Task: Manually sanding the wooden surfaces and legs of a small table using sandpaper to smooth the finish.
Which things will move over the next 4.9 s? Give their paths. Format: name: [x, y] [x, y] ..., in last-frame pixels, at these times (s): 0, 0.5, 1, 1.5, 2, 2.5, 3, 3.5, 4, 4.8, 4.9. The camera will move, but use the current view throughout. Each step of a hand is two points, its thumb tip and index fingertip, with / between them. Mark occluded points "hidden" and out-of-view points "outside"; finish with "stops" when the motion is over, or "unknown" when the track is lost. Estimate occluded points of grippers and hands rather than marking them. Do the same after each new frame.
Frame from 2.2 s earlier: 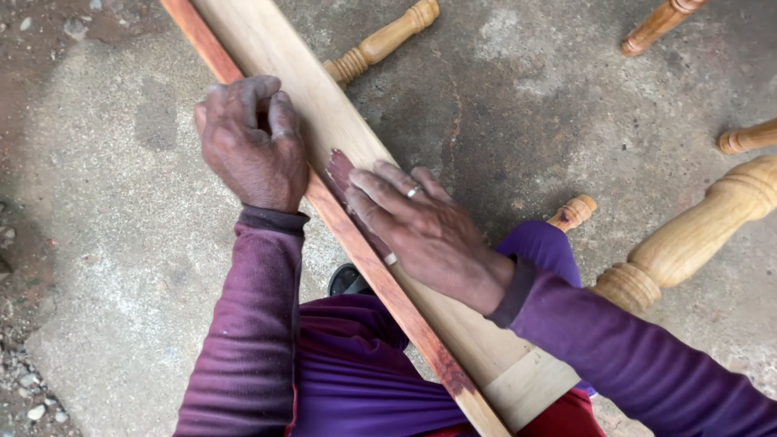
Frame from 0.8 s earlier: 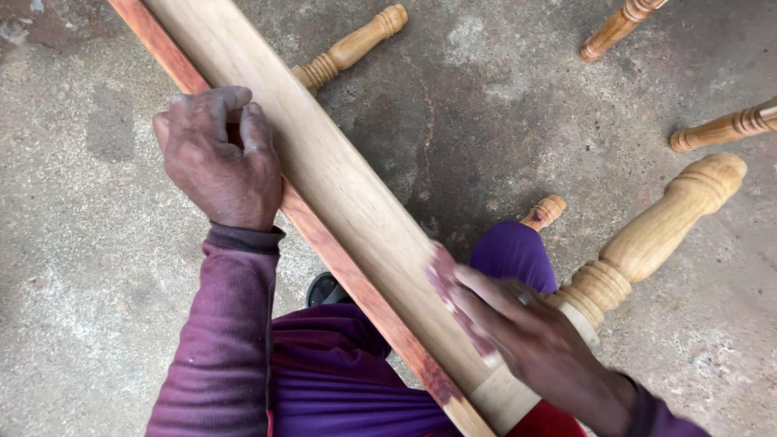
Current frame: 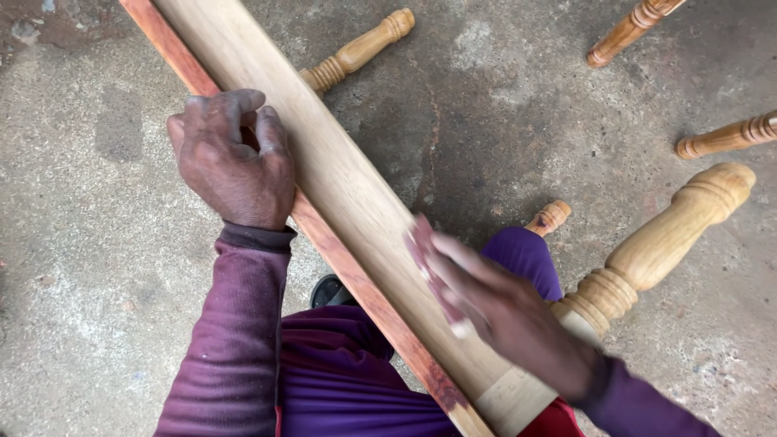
small pale wooden table with turned legs: [340, 194] [344, 196] [347, 195] [345, 198] [346, 197] [358, 212] [356, 209] [376, 251] [351, 224] stops
folded reddish sandpaper: [435, 273] [460, 293] [454, 288] [456, 293] [458, 295] [318, 119] [444, 290] [369, 198] [463, 274] [471, 306] [461, 294]
left hand: [264, 109]/[259, 103] [261, 114]/[261, 101] [265, 110]/[261, 102] [269, 114]/[265, 103] [271, 115]/[264, 103] [269, 116]/[263, 105] [307, 128]/[296, 117] [352, 138]/[339, 143] [451, 294]/[477, 263] [428, 328]/[461, 300] [430, 327]/[466, 304]
right hand: [448, 298]/[426, 254] [470, 311]/[453, 262] [475, 301]/[446, 250] [469, 305]/[452, 265] [482, 306]/[449, 268] [348, 128]/[317, 96] [459, 310]/[450, 274] [486, 323]/[483, 292] [484, 362]/[484, 328] [531, 241]/[548, 230] [535, 238]/[549, 223]

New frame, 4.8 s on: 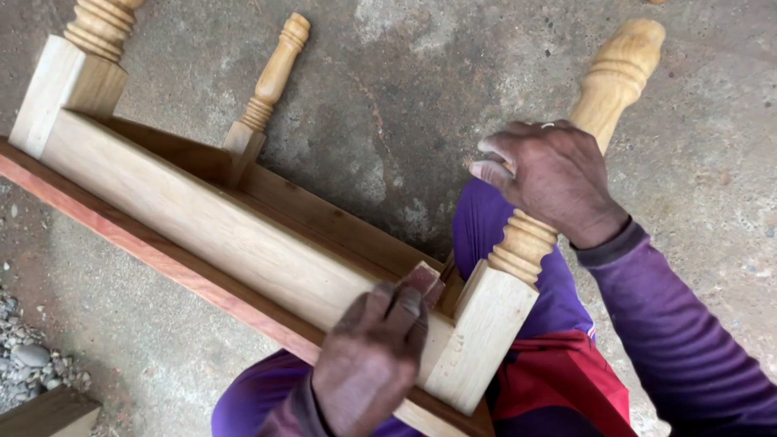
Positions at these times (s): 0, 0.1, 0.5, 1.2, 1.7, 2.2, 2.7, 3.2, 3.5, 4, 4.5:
folded reddish sandpaper: [419, 284] [404, 276] [358, 253] [326, 242] [421, 284] [429, 294] [381, 260] [401, 274] [386, 264] [429, 288] [436, 289]
left hand: [382, 322]/[404, 283] [382, 321]/[411, 285] [347, 301]/[376, 258] [320, 295]/[325, 268] [423, 338]/[425, 307] [424, 327]/[416, 301] [387, 309]/[387, 279] [418, 350]/[411, 321] [389, 331]/[401, 289] [434, 370]/[438, 325] [448, 346]/[436, 315]
right hand: [476, 184]/[494, 163] [475, 181]/[488, 156] [472, 180]/[484, 150] stops

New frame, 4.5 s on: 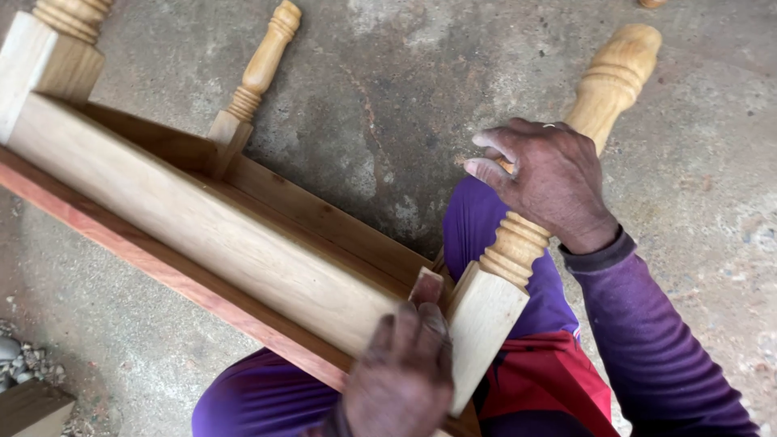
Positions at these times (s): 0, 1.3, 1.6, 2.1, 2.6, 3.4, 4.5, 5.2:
small pale wooden table with turned legs: [261, 249] [268, 250] [263, 249] [257, 234] [250, 225] [264, 194] [281, 264] [290, 264]
folded reddish sandpaper: [425, 291] [365, 258] [377, 248] [350, 240] [193, 159] [242, 144] [201, 199] [247, 255]
left hand: [435, 349]/[424, 318] [336, 312]/[354, 287] [354, 305]/[353, 278] [318, 296]/[314, 273] [198, 225]/[190, 178] [227, 195]/[236, 160] [141, 204]/[213, 188] [203, 275]/[223, 227]
right hand: [468, 174]/[480, 145] [469, 171]/[480, 144] [472, 164]/[482, 141] [479, 162]/[490, 138] [503, 149]/[518, 131] [265, 248]/[319, 217] [374, 403]/outside [366, 431]/outside

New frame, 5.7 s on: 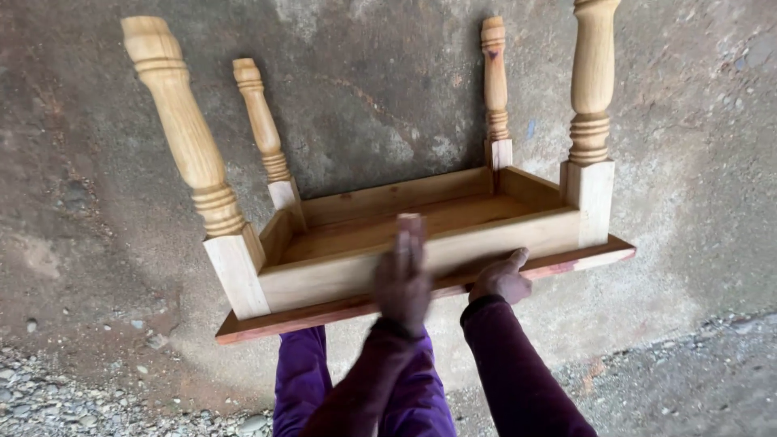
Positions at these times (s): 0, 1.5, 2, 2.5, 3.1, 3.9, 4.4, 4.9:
small pale wooden table with turned legs: [395, 231] [390, 230] [390, 226] [384, 230] [395, 226] [401, 223] [417, 225] [391, 253]
folded reddish sandpaper: [410, 231] [504, 206] [524, 196] [480, 204] [515, 191] [521, 186] [317, 233] [424, 253]
left hand: [413, 267]/[405, 242] [488, 241]/[492, 209] [505, 229]/[508, 206] [477, 231]/[475, 208] [543, 223]/[525, 185] [537, 239]/[515, 191] [335, 256]/[321, 242] [409, 296]/[394, 268]
right hand: [525, 252]/[508, 275] [571, 240]/[524, 255] [566, 237]/[519, 246] [559, 236]/[513, 245] [543, 241]/[507, 246] [540, 226]/[517, 235] [574, 240]/[543, 245] [425, 252]/[427, 232]

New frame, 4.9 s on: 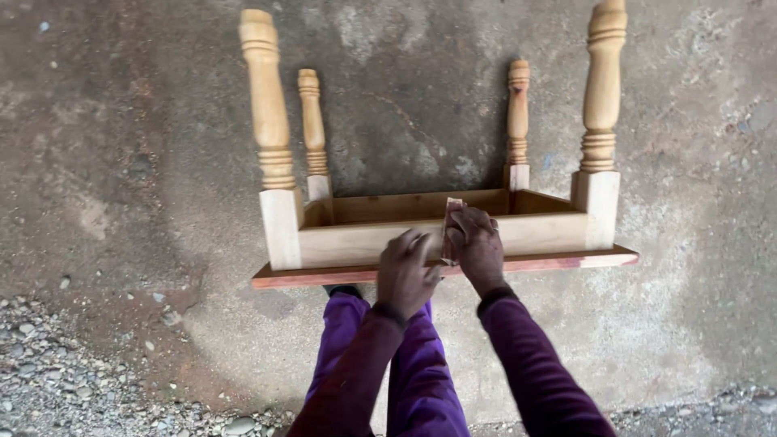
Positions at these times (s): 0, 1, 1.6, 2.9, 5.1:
small pale wooden table with turned legs: [425, 222] [413, 235] [414, 244] [412, 240] [454, 226]
folded reddish sandpaper: [452, 231] [336, 259] [357, 262] [379, 248] hidden
left hand: [434, 264]/[425, 236] [307, 321]/[300, 319] [286, 272]/[299, 279] [289, 276]/[298, 280] unknown
right hand: [453, 229]/[458, 212] [338, 263]/[337, 233] [352, 270]/[356, 241] [370, 259]/[370, 233] [644, 192]/[634, 183]

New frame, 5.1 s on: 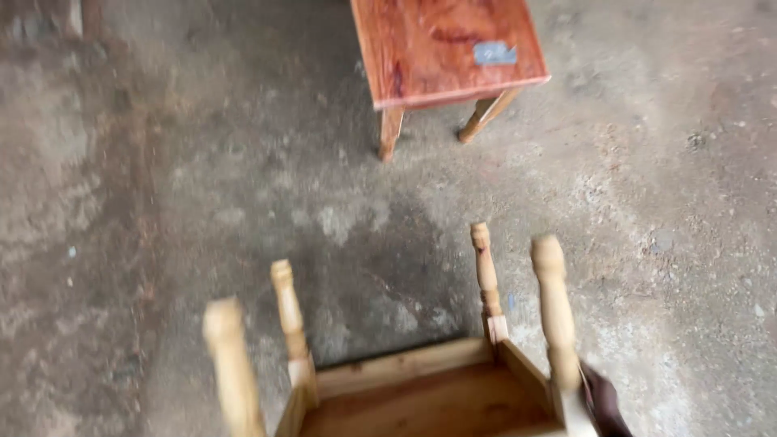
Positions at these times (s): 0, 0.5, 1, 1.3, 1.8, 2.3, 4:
small pale wooden table with turned legs: [419, 395] [357, 380] [355, 270] [367, 208] [414, 135] [429, 126] [484, 40]
folded reddish sandpaper: hidden hidden [593, 411] [579, 383] [583, 335] [550, 322] [523, 36]
right hand: [580, 343]/[569, 333] [627, 361]/[613, 346] [586, 385]/[575, 370] [584, 372]/[573, 358] [609, 321]/[593, 311] [574, 309]/[562, 303] [534, 29]/[520, 38]

